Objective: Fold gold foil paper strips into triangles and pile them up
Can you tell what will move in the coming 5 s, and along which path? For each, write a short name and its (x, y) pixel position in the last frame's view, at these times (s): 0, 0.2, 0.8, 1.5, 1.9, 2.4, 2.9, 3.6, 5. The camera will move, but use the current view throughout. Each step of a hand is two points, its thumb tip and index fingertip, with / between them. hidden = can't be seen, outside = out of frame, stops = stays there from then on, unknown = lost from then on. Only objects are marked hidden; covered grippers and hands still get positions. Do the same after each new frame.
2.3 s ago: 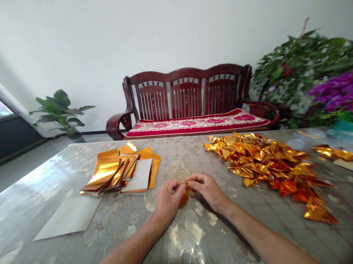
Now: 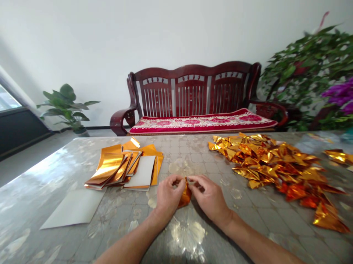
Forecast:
small folded gold foil piece: (186, 194) (187, 194) (186, 197) (187, 197) (187, 198) (188, 201) (188, 206) (187, 206) (187, 202)
left hand: (183, 180)/(185, 185) (184, 181)/(187, 185) (183, 181)/(186, 187) (184, 179)/(186, 184) (184, 183)/(187, 187) (186, 185)/(189, 187) (187, 190)/(188, 197) (187, 189)/(190, 195) (183, 184)/(185, 193)
right hand: (192, 184)/(187, 179) (189, 181)/(188, 183) (193, 185)/(187, 185) (191, 188)/(186, 182) (191, 182)/(189, 181) (193, 183)/(190, 184) (196, 189)/(197, 193) (194, 186)/(192, 189) (191, 187)/(187, 189)

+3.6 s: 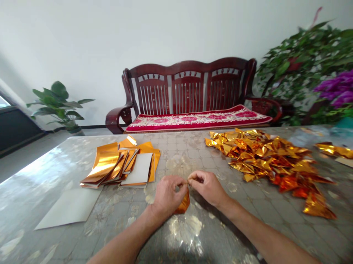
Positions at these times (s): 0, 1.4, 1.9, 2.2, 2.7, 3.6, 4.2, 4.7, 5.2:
small folded gold foil piece: (184, 200) (184, 197) (184, 194) (183, 190) (187, 190) (189, 191) (189, 193) (188, 183) (185, 170)
left hand: (184, 185)/(187, 190) (180, 179)/(182, 188) (180, 174)/(180, 184) (178, 172)/(180, 181) (181, 172)/(183, 180) (182, 176)/(185, 184) (182, 178)/(185, 182) (179, 170)/(182, 174) (182, 177)/(175, 170)
right hand: (191, 181)/(188, 183) (188, 182)/(184, 185) (186, 185)/(181, 178) (186, 182)/(184, 173) (188, 179)/(185, 178) (187, 176)/(187, 182) (189, 178)/(188, 182) (190, 173)/(190, 176) (199, 170)/(198, 170)

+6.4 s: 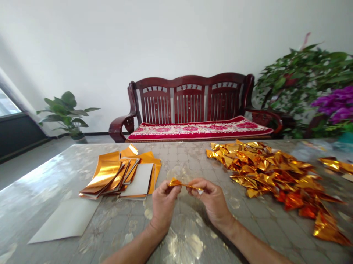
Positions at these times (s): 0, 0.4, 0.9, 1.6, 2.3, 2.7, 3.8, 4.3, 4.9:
left hand: (180, 186)/(179, 186) (179, 185)/(181, 188) (176, 186)/(176, 184) (179, 185)/(176, 191) (179, 180)/(173, 178) (183, 182)/(182, 182) (178, 180)/(180, 184) (179, 182)/(180, 178) (178, 186)/(181, 180)
right hand: (191, 189)/(193, 190) (191, 192)/(191, 193) (190, 190)/(191, 189) (191, 186)/(191, 186) (191, 186)/(192, 188) (191, 186)/(195, 190) (194, 181)/(192, 180) (194, 181)/(195, 184) (194, 181)/(196, 183)

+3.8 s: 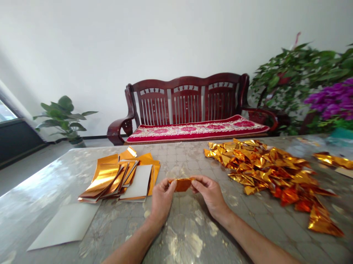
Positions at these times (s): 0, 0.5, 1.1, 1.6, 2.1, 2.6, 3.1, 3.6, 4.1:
small folded gold foil piece: (183, 184) (184, 186) (185, 186) (186, 192) (187, 193) (188, 193) (187, 190) (182, 185) (185, 186)
left hand: (176, 180)/(178, 184) (178, 182)/(178, 178) (177, 186)/(179, 180) (178, 189)/(180, 181) (178, 184)/(180, 180) (182, 186)/(183, 192) (181, 185)/(179, 190) (174, 181)/(172, 187) (178, 183)/(175, 188)
right hand: (192, 181)/(190, 179) (191, 181)/(193, 184) (192, 181)/(194, 182) (188, 190)/(188, 194) (186, 188)/(187, 195) (187, 187)/(188, 196) (185, 188)/(184, 190) (195, 185)/(190, 177) (193, 181)/(193, 178)

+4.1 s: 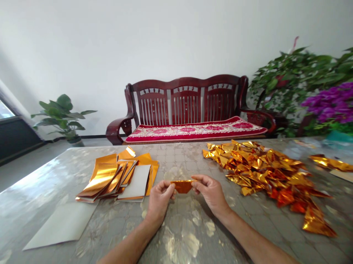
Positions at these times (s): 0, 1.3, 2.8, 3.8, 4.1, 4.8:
small folded gold foil piece: (183, 186) (184, 192) (188, 190) (187, 190) (183, 195) (180, 194)
left hand: (176, 184)/(173, 188) (175, 189)/(176, 188) (184, 199)/(193, 194) (185, 200)/(193, 197) (171, 196)/(181, 192) (176, 195)/(179, 194)
right hand: (191, 181)/(190, 178) (192, 185)/(189, 187) (194, 187)/(192, 185) (193, 186)/(191, 187) (190, 190)/(187, 191) (183, 194)/(185, 194)

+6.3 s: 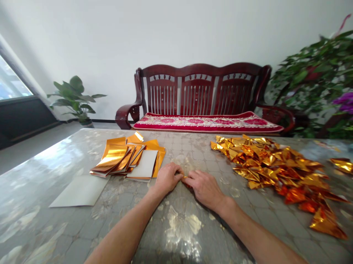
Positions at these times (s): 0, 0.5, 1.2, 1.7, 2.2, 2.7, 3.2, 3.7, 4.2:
small folded gold foil piece: (185, 181) (185, 180) (189, 184) (191, 179) (190, 173) (191, 178) (190, 180) stops
left hand: (181, 175)/(182, 176) (177, 169)/(177, 174) (180, 179)/(178, 179) (180, 178)/(178, 181) (180, 173)/(178, 176) (181, 180)/(184, 181) (183, 180)/(186, 180) (182, 181)/(184, 181) (185, 181)/(189, 181)
right hand: (189, 182)/(184, 183) (191, 185)/(186, 186) (195, 183)/(187, 182) (200, 178)/(195, 170) (200, 175)/(194, 173) (200, 177)/(196, 177) (199, 180)/(194, 179) stops

